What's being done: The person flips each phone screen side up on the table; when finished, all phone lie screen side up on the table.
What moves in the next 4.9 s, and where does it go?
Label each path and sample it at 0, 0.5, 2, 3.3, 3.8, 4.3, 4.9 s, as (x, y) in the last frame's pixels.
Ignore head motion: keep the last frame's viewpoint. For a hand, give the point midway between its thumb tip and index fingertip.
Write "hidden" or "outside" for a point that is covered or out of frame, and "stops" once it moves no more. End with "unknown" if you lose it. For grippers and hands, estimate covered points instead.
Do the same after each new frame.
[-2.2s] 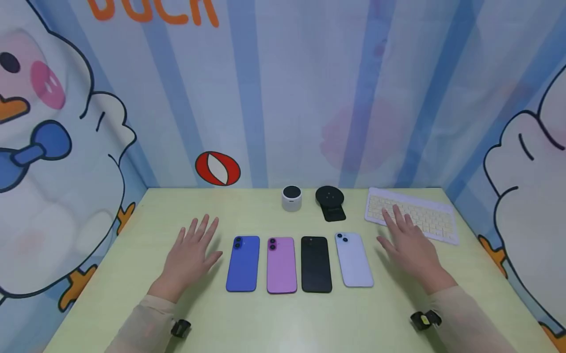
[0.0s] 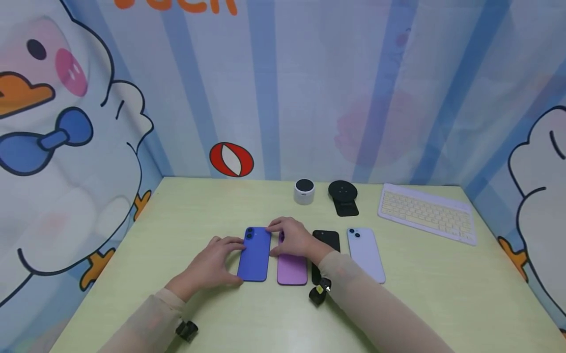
blue phone: (255, 254) (254, 251) (250, 252) (243, 250) (243, 252) (243, 254) (243, 249)
left hand: (248, 256) (250, 255) (251, 246) (237, 248) (234, 252) (236, 254) (245, 248)
right hand: (268, 235) (266, 231) (254, 228) (256, 235) (258, 235) (258, 235) (271, 233)

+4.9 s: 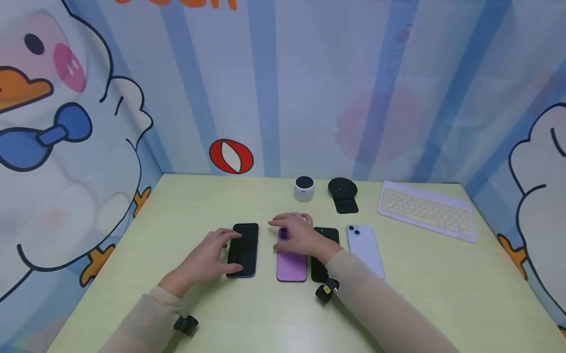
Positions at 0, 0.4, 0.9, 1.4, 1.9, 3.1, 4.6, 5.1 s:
pink phone: (292, 257) (292, 257) (292, 257) (290, 254) (289, 253) (290, 250) (278, 250) (282, 249)
left hand: (245, 245) (267, 250) (280, 256) (280, 254) (280, 255) (288, 253) (271, 246) (272, 248)
right hand: (271, 230) (292, 232) (299, 234) (299, 233) (299, 233) (296, 225) (286, 232) (293, 233)

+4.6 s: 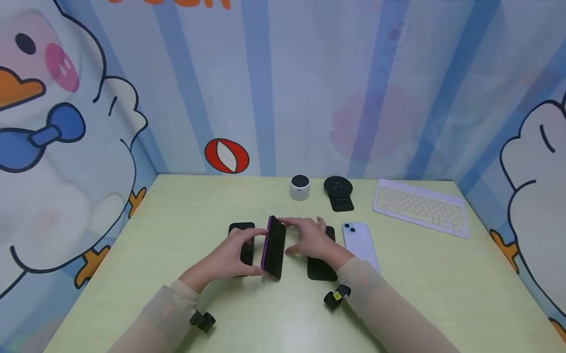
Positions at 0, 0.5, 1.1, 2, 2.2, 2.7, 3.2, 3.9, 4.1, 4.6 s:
left hand: (268, 245) (268, 247) (269, 249) (290, 249) (298, 251) (310, 255) (310, 254) (310, 255) (310, 254) (315, 253)
right hand: (282, 230) (289, 231) (290, 230) (311, 227) (321, 227) (329, 232) (330, 233) (330, 232) (330, 231) (331, 228)

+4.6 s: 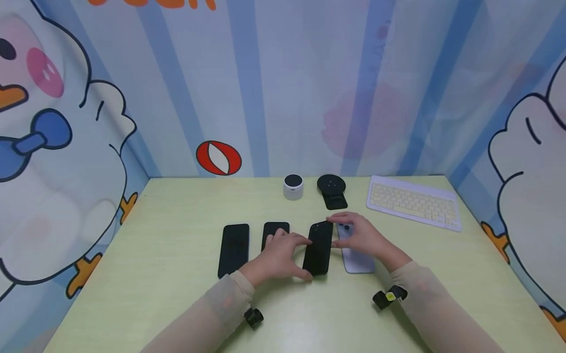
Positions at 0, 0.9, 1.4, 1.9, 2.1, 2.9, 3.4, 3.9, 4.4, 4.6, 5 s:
black phone: (317, 248) (313, 246) (309, 245) (306, 245) (308, 246) (313, 248) stops
left hand: (310, 253) (312, 243) (306, 242) (298, 242) (298, 243) (302, 249) (304, 245) (320, 246) (338, 254) stops
right hand: (325, 226) (315, 223) (309, 222) (312, 229) (315, 230) (320, 229) (331, 227) (351, 223) (357, 227) stops

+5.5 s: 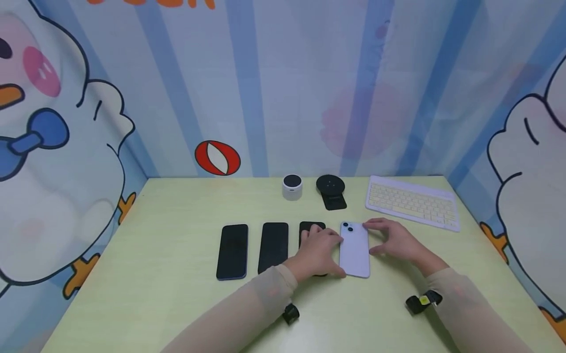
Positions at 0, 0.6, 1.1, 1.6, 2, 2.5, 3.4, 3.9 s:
pale lavender phone: (355, 249) (354, 249) (352, 247) (348, 244) (345, 243) (340, 244) (349, 248) (350, 249)
left hand: (340, 251) (340, 252) (342, 252) (342, 244) (340, 241) (335, 240) (333, 247) (334, 249)
right hand: (359, 232) (359, 229) (355, 225) (347, 222) (343, 222) (339, 223) (354, 231) (354, 231)

